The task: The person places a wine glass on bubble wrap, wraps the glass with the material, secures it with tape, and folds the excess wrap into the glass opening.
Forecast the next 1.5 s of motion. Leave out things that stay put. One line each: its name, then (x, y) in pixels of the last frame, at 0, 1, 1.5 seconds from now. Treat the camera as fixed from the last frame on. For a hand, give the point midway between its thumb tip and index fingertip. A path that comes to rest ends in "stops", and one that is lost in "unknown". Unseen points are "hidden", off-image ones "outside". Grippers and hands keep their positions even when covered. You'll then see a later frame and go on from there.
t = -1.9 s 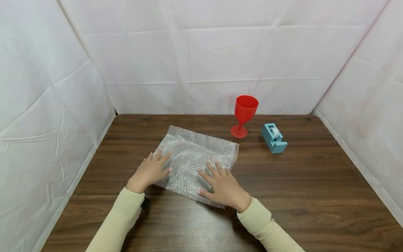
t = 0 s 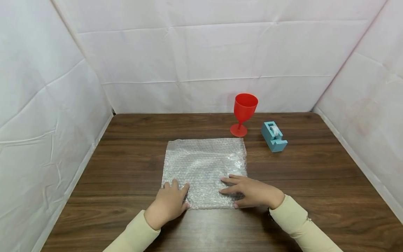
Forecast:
left hand: (191, 193) (199, 166) (216, 124)
right hand: (228, 196) (226, 177) (250, 132)

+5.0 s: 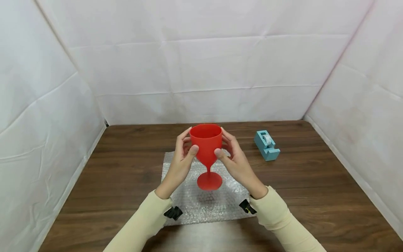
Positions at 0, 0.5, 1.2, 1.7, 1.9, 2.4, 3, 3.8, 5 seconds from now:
red plastic wine glass: (207, 154) (189, 170) (170, 176) (170, 178) (170, 179) (170, 180) (171, 180) (174, 180) (184, 180)
left hand: (199, 137) (181, 148) (164, 155) (165, 159) (165, 160) (166, 162) (165, 161) (167, 160) (172, 160)
right hand: (218, 139) (198, 150) (179, 157) (179, 161) (180, 162) (180, 164) (180, 164) (187, 160) (194, 161)

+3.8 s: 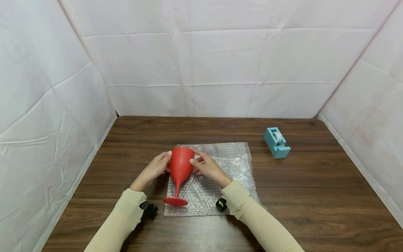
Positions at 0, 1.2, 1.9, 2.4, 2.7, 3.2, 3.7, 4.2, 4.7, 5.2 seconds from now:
red plastic wine glass: (180, 173) (190, 173) (194, 173) (196, 173) (199, 173) (200, 173) (204, 173) (204, 172) stops
left hand: (174, 152) (179, 153) (186, 155) (188, 154) (190, 154) (192, 153) (197, 152) (198, 151) (201, 151) (205, 151)
right hand: (194, 154) (202, 155) (206, 156) (209, 158) (210, 158) (211, 160) (211, 160) (214, 160) (217, 158) (220, 158)

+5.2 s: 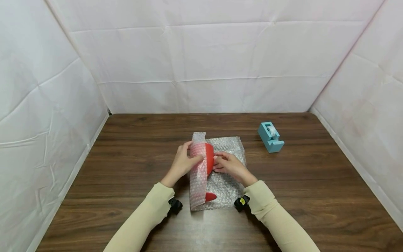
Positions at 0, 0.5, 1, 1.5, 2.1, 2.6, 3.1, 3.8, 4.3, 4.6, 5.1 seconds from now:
clear bubble wrap sheet: (213, 172) (214, 172) (215, 172) (216, 172) (216, 171) (218, 171) (219, 171) (221, 170) (222, 170) (223, 170) (225, 169)
red plastic wine glass: (203, 169) (205, 168) (206, 168) (207, 168) (208, 169) (211, 168) (214, 168) (216, 167) (217, 167) (218, 167) (221, 167)
left hand: (199, 148) (204, 147) (206, 147) (207, 146) (199, 147) (202, 151) (206, 151) (209, 150) (211, 149) (211, 148) (213, 146)
right hand: (215, 154) (216, 155) (215, 157) (216, 156) (218, 156) (221, 157) (224, 158) (228, 156) (229, 157) stops

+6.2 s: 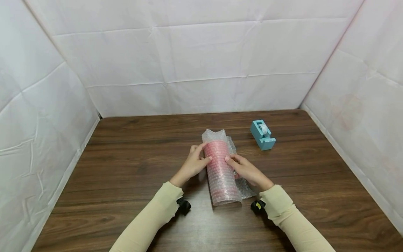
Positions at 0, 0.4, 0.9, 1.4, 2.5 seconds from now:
left hand: (211, 149) (213, 148) (215, 147) (216, 146) (219, 145)

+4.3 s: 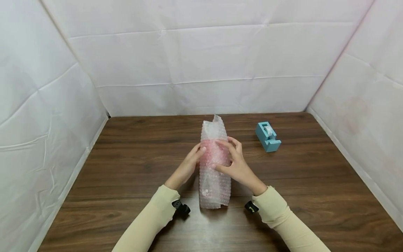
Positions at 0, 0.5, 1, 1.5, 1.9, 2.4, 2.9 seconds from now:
clear bubble wrap sheet: (214, 164) (210, 166) (210, 164) (211, 158) (210, 155) (209, 151) (208, 151)
red plastic wine glass: (214, 163) (210, 165) (210, 163) (211, 157) (210, 153) (209, 150) (208, 150)
right hand: (216, 152) (211, 155) (216, 150) (218, 143) (224, 136) (223, 141) (221, 143)

